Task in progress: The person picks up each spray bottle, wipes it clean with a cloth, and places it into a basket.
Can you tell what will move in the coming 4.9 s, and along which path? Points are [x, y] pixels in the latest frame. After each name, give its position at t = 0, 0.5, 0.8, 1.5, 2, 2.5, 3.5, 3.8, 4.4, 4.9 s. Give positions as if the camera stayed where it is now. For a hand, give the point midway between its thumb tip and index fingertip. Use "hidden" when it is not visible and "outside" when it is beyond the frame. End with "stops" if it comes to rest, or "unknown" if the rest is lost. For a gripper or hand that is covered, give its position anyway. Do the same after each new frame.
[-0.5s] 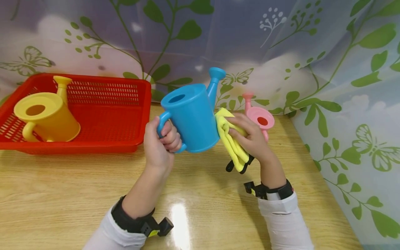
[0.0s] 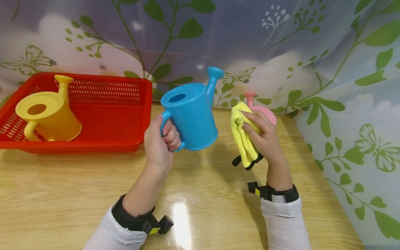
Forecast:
blue watering can: [191, 117] [190, 115] [192, 115] [189, 116] [194, 122] [191, 120] [182, 121] [178, 124] [206, 156] [177, 122]
yellow cloth with black trim: [245, 135] [251, 133] [252, 132] [259, 132] [250, 133] [227, 132] [202, 120] [195, 119] [181, 114] [195, 125]
left hand: [166, 126] [177, 130] [182, 134] [195, 141] [199, 146] [202, 146] [205, 149] stops
right hand: [240, 121] [247, 118] [249, 119] [256, 118] [243, 119] [219, 131] [201, 125] [193, 124] [181, 121] [191, 123]

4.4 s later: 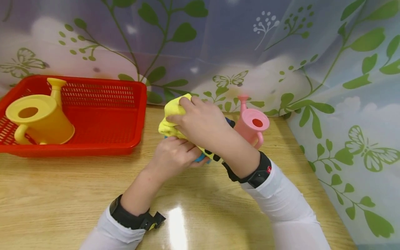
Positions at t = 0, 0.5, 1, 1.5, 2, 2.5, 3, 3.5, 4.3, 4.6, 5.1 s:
blue watering can: [199, 158] [171, 125] [187, 131] [188, 132] [189, 137] [194, 144] [197, 146] [193, 143] [189, 135] stops
yellow cloth with black trim: [175, 117] [189, 127] [219, 134] [228, 138] [211, 131] [194, 126] [187, 124] [197, 127] [229, 136] [231, 136] [221, 131]
left hand: [202, 152] [198, 152] [195, 153] [195, 155] [196, 157] [198, 160] [200, 161] [198, 160] [193, 157] stops
right hand: [175, 123] [185, 125] [209, 129] [218, 130] [201, 124] [184, 118] [178, 114] [188, 118] [216, 123] [218, 123] [208, 118]

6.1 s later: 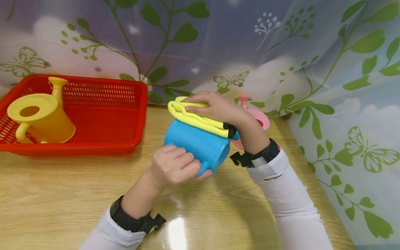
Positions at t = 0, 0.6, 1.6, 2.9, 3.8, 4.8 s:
blue watering can: [198, 144] [196, 142] [192, 140] [197, 145] [191, 140] [189, 139]
yellow cloth with black trim: [196, 117] [212, 124] [241, 138] [202, 120] [211, 122] [238, 134]
left hand: [201, 166] [200, 164] [196, 163] [199, 168] [192, 163] [190, 161]
right hand: [187, 108] [199, 115] [225, 126] [191, 111] [199, 114] [223, 124]

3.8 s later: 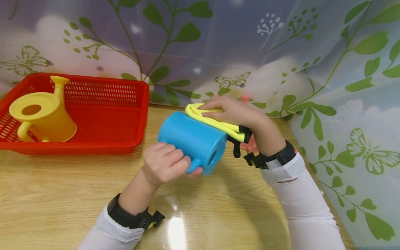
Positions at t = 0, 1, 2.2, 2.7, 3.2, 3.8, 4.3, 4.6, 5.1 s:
yellow cloth with black trim: [213, 122] [240, 134] [205, 119] [215, 124] [225, 129] [238, 133] [228, 133] [215, 127] [218, 129]
right hand: [201, 114] [224, 124] [194, 112] [203, 118] [210, 123] [223, 125] [209, 126] [201, 124] [204, 125]

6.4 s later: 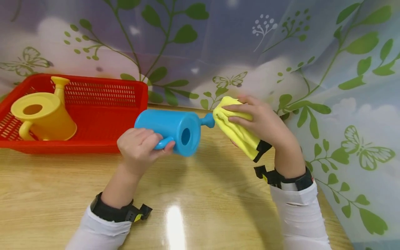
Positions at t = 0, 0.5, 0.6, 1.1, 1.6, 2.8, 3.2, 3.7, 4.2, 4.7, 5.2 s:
blue watering can: [169, 131] [142, 122] [140, 121] [115, 107] [89, 108] [77, 110] [82, 114] [83, 117] [84, 119] stops
yellow cloth with black trim: [238, 128] [237, 137] [236, 137] [234, 143] [235, 145] [232, 149] stops
left hand: [167, 142] [131, 129] [127, 127] [93, 111] [64, 111] [69, 109] [76, 115] unknown
right hand: [226, 115] [227, 122] [226, 123] [224, 129] [226, 131] [223, 135] stops

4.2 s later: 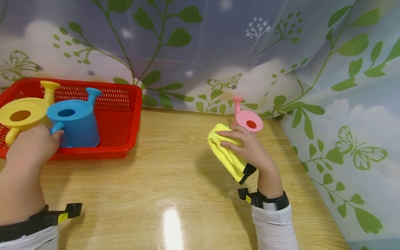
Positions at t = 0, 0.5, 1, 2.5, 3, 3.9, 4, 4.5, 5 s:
yellow cloth with black trim: [228, 153] [229, 152] [229, 150] [272, 144] [279, 144] stops
pink watering can: [248, 124] [248, 124] [248, 124] [248, 124] [248, 124] [248, 124] [248, 124] [241, 129] [237, 127]
left hand: [65, 139] [71, 145] [71, 144] [196, 139] [230, 149] [250, 140] [251, 140] [251, 145] [246, 136]
right hand: [219, 139] [219, 138] [220, 137] [267, 127] [275, 128] stops

